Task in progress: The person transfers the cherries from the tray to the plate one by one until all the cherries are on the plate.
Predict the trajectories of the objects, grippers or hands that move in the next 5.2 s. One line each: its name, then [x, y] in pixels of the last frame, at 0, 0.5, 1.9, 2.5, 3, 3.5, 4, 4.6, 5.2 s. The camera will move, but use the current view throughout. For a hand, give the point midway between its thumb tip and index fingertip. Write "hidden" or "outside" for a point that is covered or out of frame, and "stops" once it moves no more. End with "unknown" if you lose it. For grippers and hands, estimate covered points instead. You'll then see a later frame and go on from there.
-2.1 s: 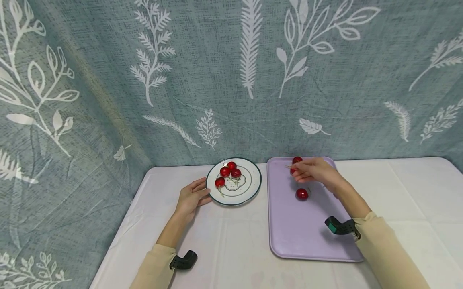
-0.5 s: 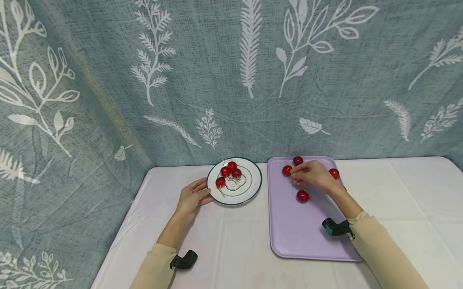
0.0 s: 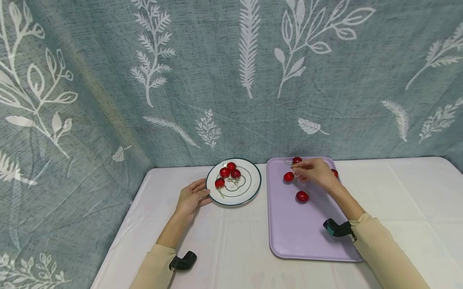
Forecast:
red cherry: [289, 177] [288, 177] [259, 176] [247, 180] [238, 185] [235, 194] [232, 193] [230, 187] [230, 187]
right hand: [283, 168] [281, 167] [258, 167] [246, 173] [237, 178] [233, 183] [231, 185] [231, 186] [245, 178]

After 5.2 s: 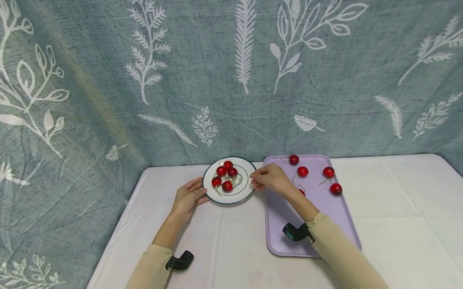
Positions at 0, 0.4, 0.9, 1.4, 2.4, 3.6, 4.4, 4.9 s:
red cherry: [302, 193] [302, 193] [302, 193] [302, 193] [299, 194] [267, 183] [243, 185] [237, 188]
right hand: [242, 176] [257, 171] [273, 169] [289, 177] [287, 183] [263, 174] [240, 178] [237, 185]

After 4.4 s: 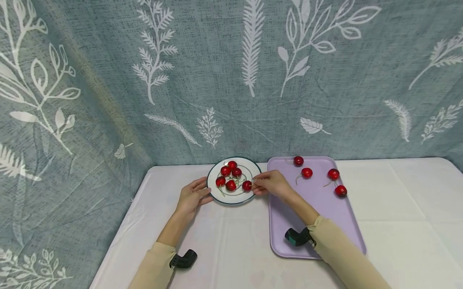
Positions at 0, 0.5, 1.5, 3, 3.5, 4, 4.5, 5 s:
red cherry: [307, 173] [307, 173] hidden hidden [303, 171] [278, 168] [262, 169] [253, 170]
right hand: [244, 179] [240, 186] [278, 174] [296, 182] [295, 176] [275, 173] [261, 174] [247, 176]

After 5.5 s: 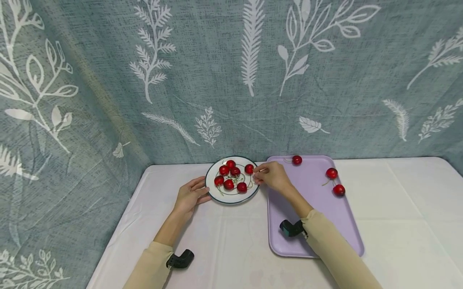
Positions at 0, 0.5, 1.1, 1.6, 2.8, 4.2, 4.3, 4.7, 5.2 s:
red cherry: [339, 190] [339, 190] [339, 190] [339, 190] [339, 190] [336, 199] [333, 198] [308, 186] [287, 177]
right hand: [244, 173] [244, 174] [245, 177] [261, 166] [319, 173] [312, 183] [310, 181] [296, 171] [282, 164]

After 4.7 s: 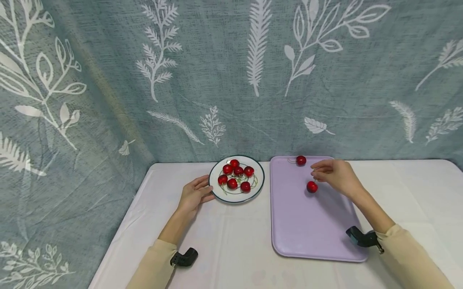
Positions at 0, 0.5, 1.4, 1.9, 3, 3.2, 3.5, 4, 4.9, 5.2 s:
red cherry: [312, 187] [291, 177] [262, 181] [253, 184] stops
right hand: [300, 171] [286, 164] [258, 166] [252, 169] [258, 164] [268, 162] [287, 155] [315, 169] [323, 183] [322, 182]

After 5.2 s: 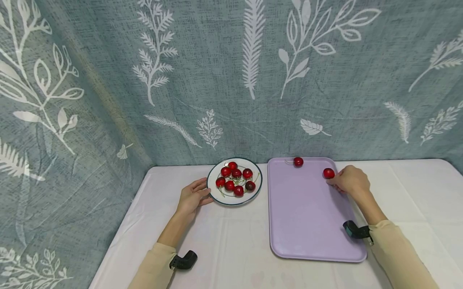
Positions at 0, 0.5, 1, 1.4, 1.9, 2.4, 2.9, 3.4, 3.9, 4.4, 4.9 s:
red cherry: [328, 173] [329, 172] [312, 170] [292, 174] [279, 177] [263, 179] [243, 185] [232, 196] stops
right hand: [319, 184] [319, 183] [306, 178] [288, 181] [276, 184] [262, 185] [242, 189] [233, 197] [230, 196] [233, 193] [243, 182]

